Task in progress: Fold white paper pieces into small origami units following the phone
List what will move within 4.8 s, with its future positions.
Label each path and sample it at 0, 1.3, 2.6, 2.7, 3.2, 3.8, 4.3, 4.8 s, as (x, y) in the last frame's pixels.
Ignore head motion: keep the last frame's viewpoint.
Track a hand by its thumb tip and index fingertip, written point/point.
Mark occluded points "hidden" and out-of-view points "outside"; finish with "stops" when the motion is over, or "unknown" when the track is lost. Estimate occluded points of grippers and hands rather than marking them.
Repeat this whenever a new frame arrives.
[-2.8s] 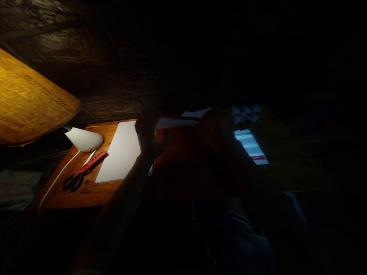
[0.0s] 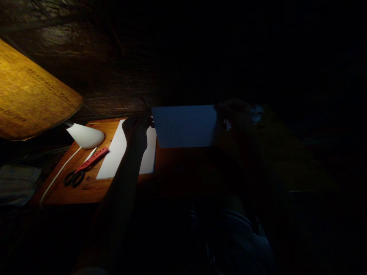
white paper sheet: (185, 126) (182, 144) (184, 144) (184, 145) (183, 144) (183, 145) stops
red-handled knife: (200, 117) (200, 117) (200, 117) (202, 118) (204, 119) (217, 128) (238, 182) (238, 186)
left hand: (146, 111)/(146, 119) (183, 142)/(187, 130) (180, 135)/(174, 121) (185, 143)/(184, 126) (189, 161)/(195, 138) (189, 162)/(197, 143) (188, 166)/(200, 146) (190, 161)/(199, 147)
right hand: (215, 103)/(219, 112) (188, 139)/(190, 134) (202, 129)/(205, 128) (207, 122)/(208, 117) (206, 120)/(207, 119) (227, 136)/(224, 134) (247, 184)/(238, 179) (246, 184)/(239, 177)

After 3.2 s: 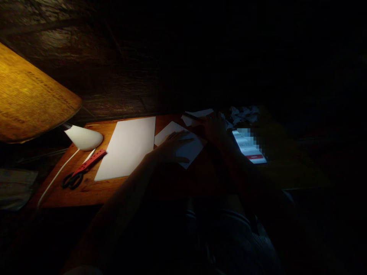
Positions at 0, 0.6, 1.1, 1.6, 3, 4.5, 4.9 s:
red-handled knife: (202, 120) (214, 127) (234, 175) (234, 178) (225, 154) (214, 145) (207, 140)
left hand: (188, 161)/(194, 139) (188, 163)/(196, 144) (187, 167)/(198, 146) (188, 161)/(198, 148) (188, 151)/(187, 133) (196, 160)/(201, 143) (196, 160)/(200, 144)
right hand: (204, 121)/(205, 120) (225, 136)/(221, 134) (245, 183)/(236, 178) (244, 183)/(236, 176) (228, 156)/(225, 154) (219, 147)/(215, 147) (221, 146)/(217, 146)

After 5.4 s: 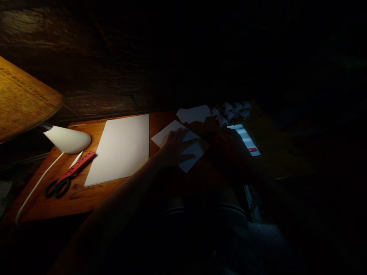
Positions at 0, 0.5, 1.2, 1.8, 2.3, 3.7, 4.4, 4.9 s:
white paper sheet: (180, 144) (180, 145) (179, 145) (180, 144) (179, 145) (183, 146) (180, 148) (184, 152)
red-handled knife: (209, 142) (207, 142) (201, 135) (196, 130) (197, 131) hidden (196, 132) (197, 134)
left hand: (193, 157)/(197, 140) (193, 157)/(197, 140) (193, 156)/(197, 141) (193, 157)/(195, 142) (193, 154)/(194, 136) (176, 132)/(177, 130) (186, 151)/(180, 131) (189, 154)/(187, 134)
right hand: (216, 139)/(213, 140) (215, 137)/(211, 138) (213, 136)/(210, 136) (200, 130)/(197, 131) (210, 130)/(207, 131) unknown

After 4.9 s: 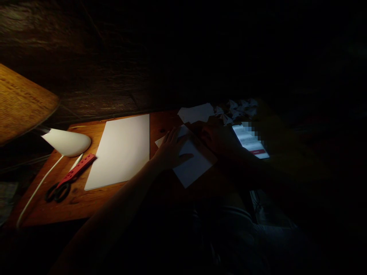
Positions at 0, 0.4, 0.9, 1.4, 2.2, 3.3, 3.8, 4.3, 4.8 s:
red-handled knife: (200, 134) (198, 133) (201, 132) (205, 133) (204, 129) (199, 114) (204, 116) stops
left hand: (192, 156)/(189, 135) (192, 156)/(191, 135) (191, 155)/(190, 136) (191, 155)/(191, 136) (191, 155)/(191, 136) (178, 141)/(174, 125) (174, 138)/(168, 126) (172, 139)/(173, 127) (168, 136)/(163, 127)
right hand: (202, 135)/(201, 136) (201, 134)/(201, 134) (204, 134)/(203, 135) (209, 134)/(207, 134) (212, 133)/(210, 134) (203, 115)/(202, 116) (209, 118)/(209, 117) (183, 131)/(186, 127) (185, 136)/(187, 127)

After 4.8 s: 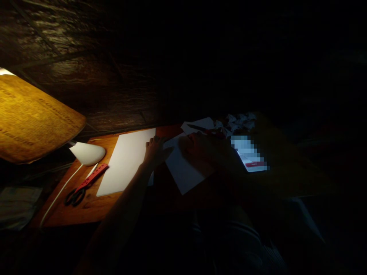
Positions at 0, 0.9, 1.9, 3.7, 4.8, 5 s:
white paper sheet: (185, 161) (184, 160) (179, 149) (171, 153) (179, 150) (178, 150)
left hand: (171, 147)/(168, 139) (176, 148)/(174, 147) (154, 132)/(169, 133) (167, 140)/(170, 135) (177, 141)/(176, 140) (175, 139)/(175, 139)
right hand: (187, 147)/(189, 140) (188, 147)/(189, 141) (186, 135)/(191, 138) unknown

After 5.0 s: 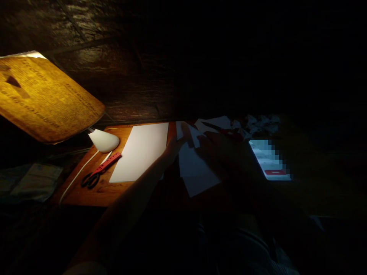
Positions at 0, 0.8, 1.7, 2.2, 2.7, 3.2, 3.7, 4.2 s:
white paper sheet: (192, 147) (193, 147) (191, 142) (190, 143) (188, 141) (193, 146) (199, 155) (199, 156)
left hand: (189, 136)/(188, 136) (193, 145)/(190, 139) (190, 141)/(185, 144) (192, 143)/(188, 142) (189, 140)/(187, 142) (193, 147)/(191, 143) (198, 150)/(192, 152) (200, 154)/(196, 153)
right hand: (200, 137)/(202, 143) (201, 140)/(200, 142) (194, 144)/(195, 131) (194, 141)/(194, 134) (194, 143)/(193, 133) (196, 139)/(196, 134) (203, 137)/(206, 142) (201, 141)/(198, 145)

